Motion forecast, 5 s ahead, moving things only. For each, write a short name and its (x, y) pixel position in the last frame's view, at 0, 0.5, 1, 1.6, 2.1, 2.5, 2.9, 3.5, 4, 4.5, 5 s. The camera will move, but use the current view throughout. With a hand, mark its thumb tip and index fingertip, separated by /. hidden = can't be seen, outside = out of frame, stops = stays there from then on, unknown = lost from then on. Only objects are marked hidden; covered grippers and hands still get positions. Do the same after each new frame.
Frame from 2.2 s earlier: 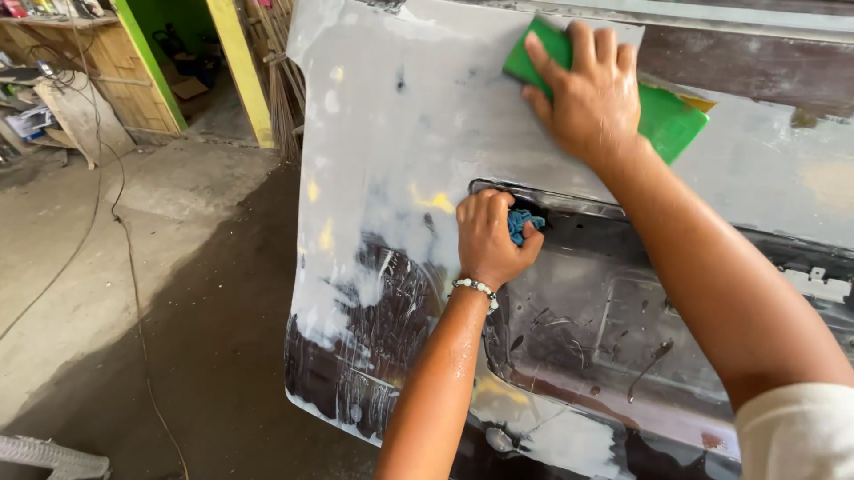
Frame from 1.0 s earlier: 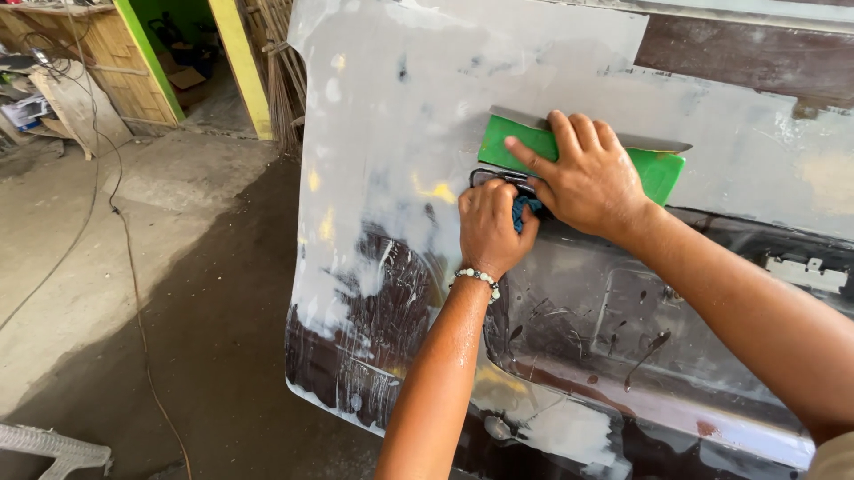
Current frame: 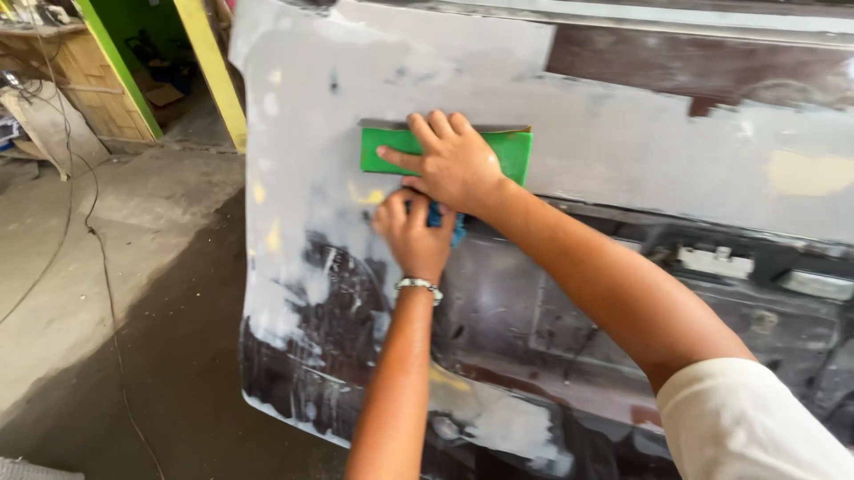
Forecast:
green sanding block with sandpaper: (446, 153) outside (524, 153) (825, 203) (569, 168) (467, 158) outside (652, 173) (559, 164) outside (493, 149)
blue cloth: (446, 223) (441, 219) (494, 221) (531, 228) (536, 237) (544, 242) (552, 248) (564, 245) (559, 247) (564, 250) (544, 245)
left hand: (447, 203)/(431, 194) (448, 210)/(422, 202) (508, 210)/(486, 205) (532, 219)/(512, 216) (546, 227)/(523, 217) (558, 234)/(524, 210) (563, 235)/(545, 205) (569, 234)/(557, 202) (565, 236)/(550, 208) (572, 238)/(556, 212) (562, 235)/(529, 207)
right hand: (414, 185)/(389, 149) (798, 243)/(779, 202) (478, 186)/(452, 149) (733, 238)/(706, 195) (512, 198)/(487, 162) (430, 189)/(406, 151) (781, 261)/(759, 216) (583, 206)/(559, 168) (516, 198)/(491, 160) (841, 266)/(832, 224) (446, 177)/(423, 141)

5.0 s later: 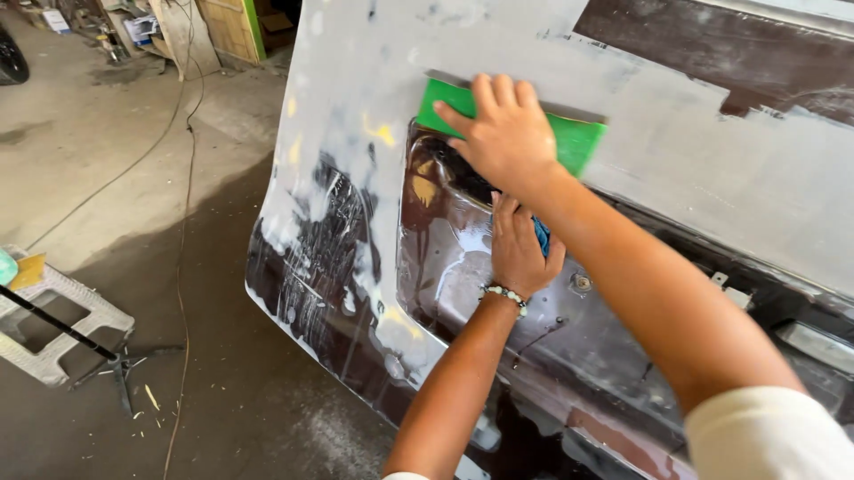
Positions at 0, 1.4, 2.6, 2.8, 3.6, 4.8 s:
green sanding block with sandpaper: (510, 125) (822, 259) outside outside outside outside
blue cloth: (539, 236) (718, 328) (744, 336) (761, 333) (746, 318) (745, 329)
left hand: (562, 231)/(534, 194) (749, 330)/(740, 295) (794, 325)/(777, 301) (797, 329)/(793, 306) (788, 321)/(771, 300) (770, 327)/(777, 301)
right hand: (458, 143)/(442, 102) (750, 285)/(742, 221) (785, 278)/(788, 217) outside (782, 276)/(782, 220) (781, 245)/(790, 189)

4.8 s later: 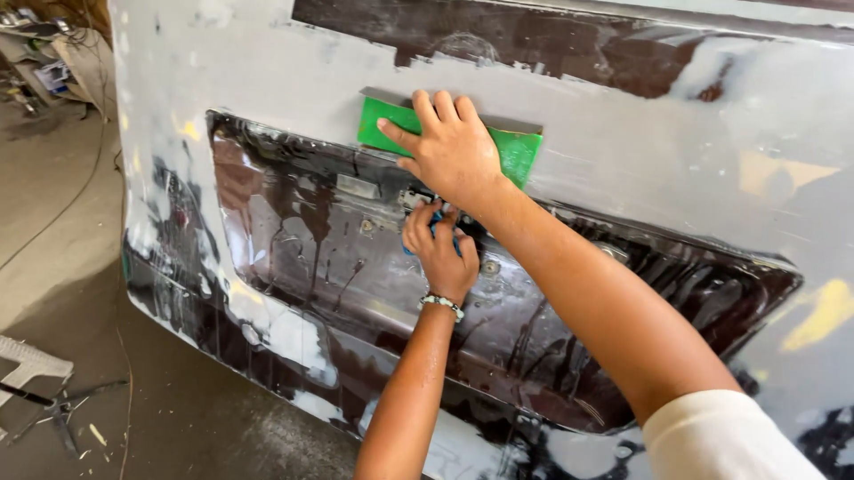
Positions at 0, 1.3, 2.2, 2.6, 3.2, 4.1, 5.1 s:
green sanding block with sandpaper: (450, 140) (606, 192) (607, 124) (583, 121) (528, 140) (515, 183) (463, 138)
blue cloth: (436, 235) (435, 241) (425, 223) (399, 217) (390, 211) (408, 225) (351, 222)
left hand: (456, 230)/(451, 209) (461, 238)/(460, 217) (428, 214)/(429, 213) (411, 193)/(411, 184) (403, 190)/(397, 183) (418, 194)/(413, 185) (365, 178)/(363, 165)
right hand: (409, 164)/(387, 122) (538, 202)/(526, 154) (540, 136)/(552, 85) (522, 128)/(533, 78) (485, 147)/(489, 96) (480, 159)/(482, 110) (426, 130)/(425, 79)

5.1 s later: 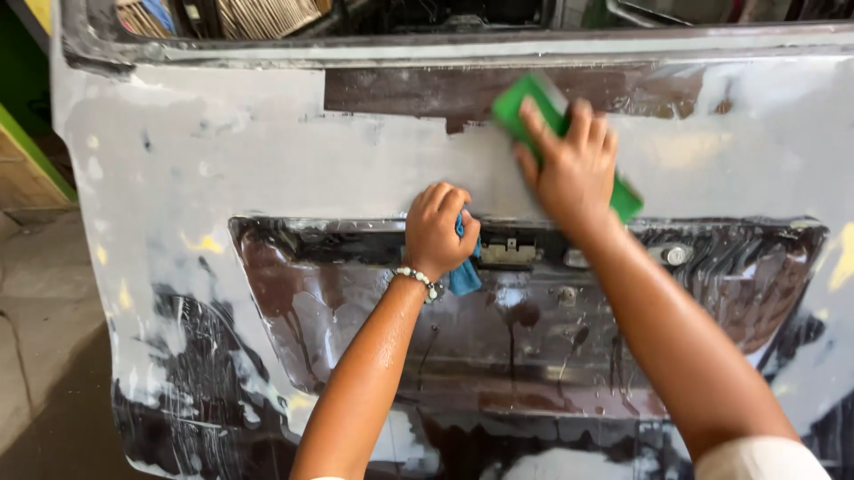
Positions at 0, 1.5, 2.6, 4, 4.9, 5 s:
green sanding block with sandpaper: (567, 149) (604, 116) (567, 75) (622, 25) (699, 10) (668, 31)
blue cloth: (462, 257) (469, 232) (523, 185) (512, 186) (549, 208) (549, 207)
left hand: (465, 211)/(465, 199) (477, 192)/(471, 182) (519, 162)/(522, 136) (509, 156)/(513, 131) (562, 146)/(566, 121) (564, 146)/(568, 121)
right hand: (517, 152)/(522, 106) (543, 164)/(529, 120) (521, 109)/(499, 60) (561, 66)/(542, 25) (622, 47)/(615, 12) (598, 67)/(585, 31)

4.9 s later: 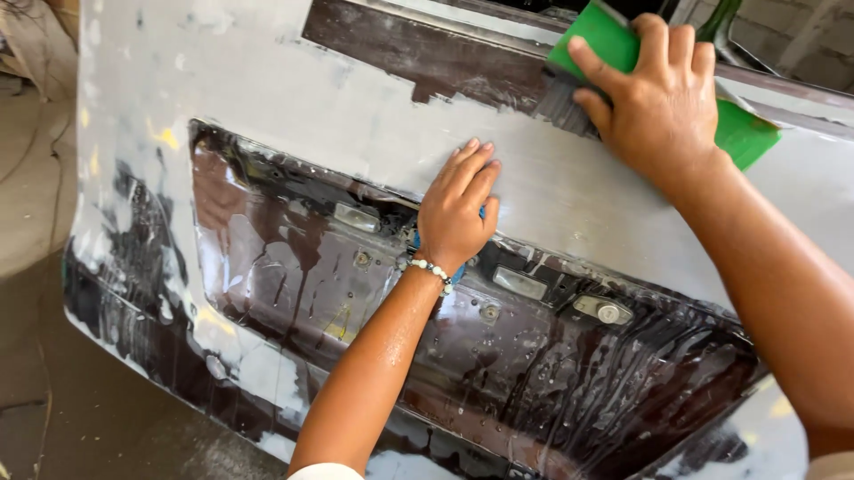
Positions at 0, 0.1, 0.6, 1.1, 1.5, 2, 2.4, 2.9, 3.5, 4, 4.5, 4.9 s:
green sanding block with sandpaper: (663, 88) (626, 102) (647, 100) (584, 178) (598, 158) (592, 180) (623, 149) (590, 191) (662, 162) (454, 78) (626, 171) (469, 98)
blue cloth: (451, 249) (451, 249) (456, 253) (469, 252) (471, 247) (476, 247) (473, 248) (475, 247) (475, 236) (484, 230) (471, 233) (476, 241)
left hand: (486, 191)/(496, 166) (488, 191)/(497, 167) (488, 195)/(496, 175) (490, 195)/(497, 179) (489, 196)/(495, 181) (491, 195)/(497, 179) (489, 197)/(495, 184) (491, 197)/(498, 182) (500, 195)/(504, 181) (499, 229)/(498, 203) (481, 228)/(481, 206) (484, 238)/(482, 217)
right hand: (575, 105)/(572, 65) (545, 119)/(536, 76) (573, 114)/(568, 65) (525, 165)/(520, 121) (536, 155)/(539, 112) (534, 165)/(535, 119) (557, 136)/(563, 88) (532, 179)/(528, 136) (584, 169)/(582, 127) (394, 94)/(369, 48) (547, 184)/(532, 142) (401, 109)/(386, 71)

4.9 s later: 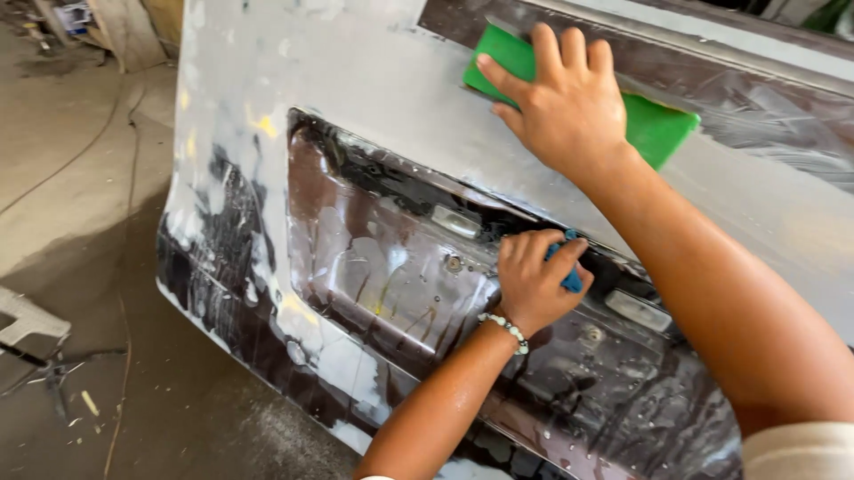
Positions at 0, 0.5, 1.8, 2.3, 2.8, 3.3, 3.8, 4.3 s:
green sanding block with sandpaper: (580, 99) (682, 179) (542, 182) (635, 240) (403, 130) (712, 275) (559, 174) (473, 158)
blue cloth: (567, 263) (557, 255) (553, 292) (520, 270) (522, 304) (533, 279) (532, 282) (523, 296)
left hand: (575, 259)/(579, 238) (569, 257)/(572, 237) (565, 281)/(557, 269) (529, 281)/(537, 262) (540, 298)/(540, 270) (540, 289)/(544, 271) (539, 291)/(537, 274) (535, 299)/(538, 277)
right hand: (496, 108)/(486, 64) (588, 192)/(576, 146) (470, 198)/(446, 157) (551, 251)/(528, 211) (350, 154)/(324, 118) (616, 282)/(598, 240) (484, 182)/(467, 142) (415, 174)/(393, 130)

